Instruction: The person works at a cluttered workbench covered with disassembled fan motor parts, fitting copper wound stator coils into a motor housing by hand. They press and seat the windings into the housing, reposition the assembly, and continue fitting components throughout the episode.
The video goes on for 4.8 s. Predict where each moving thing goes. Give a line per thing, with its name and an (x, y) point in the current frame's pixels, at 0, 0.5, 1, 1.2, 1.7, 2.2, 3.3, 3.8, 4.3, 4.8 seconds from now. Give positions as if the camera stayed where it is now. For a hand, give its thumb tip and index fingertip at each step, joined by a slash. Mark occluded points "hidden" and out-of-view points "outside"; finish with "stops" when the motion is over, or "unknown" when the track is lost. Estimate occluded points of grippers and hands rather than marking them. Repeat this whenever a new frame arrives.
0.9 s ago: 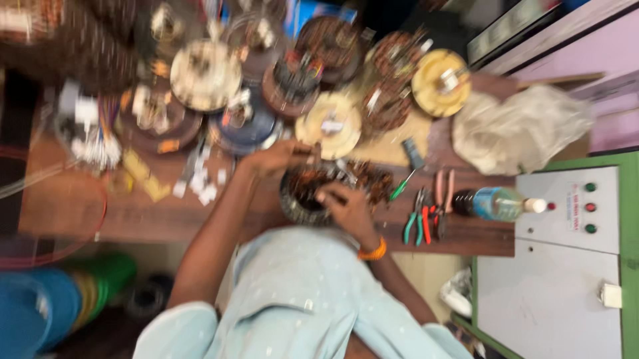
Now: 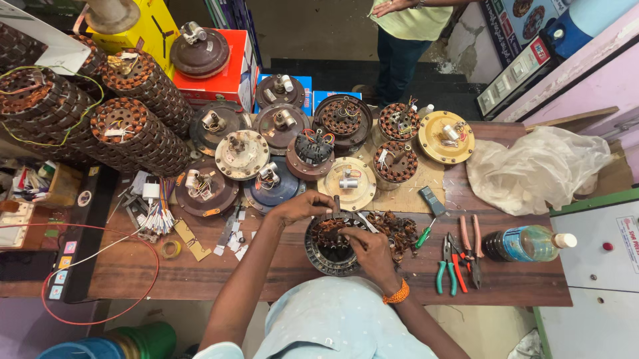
left hand: (332, 214)/(337, 214) (336, 212)/(340, 215) (346, 224)/(346, 204) (345, 223)/(346, 206) (343, 225)/(343, 207) (339, 232)/(341, 213) stops
right hand: (347, 237)/(343, 230) (354, 240)/(343, 232) (356, 237)/(346, 231) (360, 235)/(351, 230) (362, 234)/(353, 230) (358, 239)/(353, 237) (361, 243)/(357, 240) (364, 240)/(355, 243) (357, 238)/(354, 236) (364, 244)/(352, 253)

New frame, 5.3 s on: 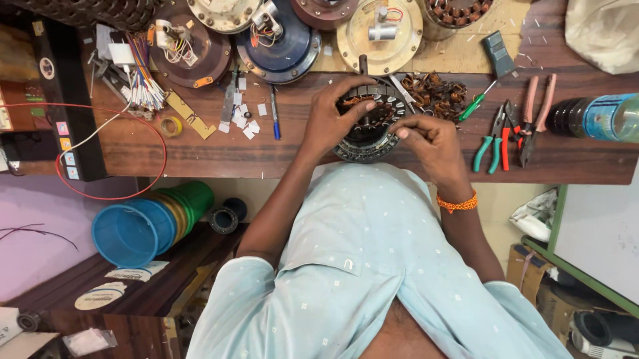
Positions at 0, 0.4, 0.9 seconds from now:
right hand: (399, 131)/(394, 128) (395, 89)/(393, 88) (388, 64)/(391, 67)

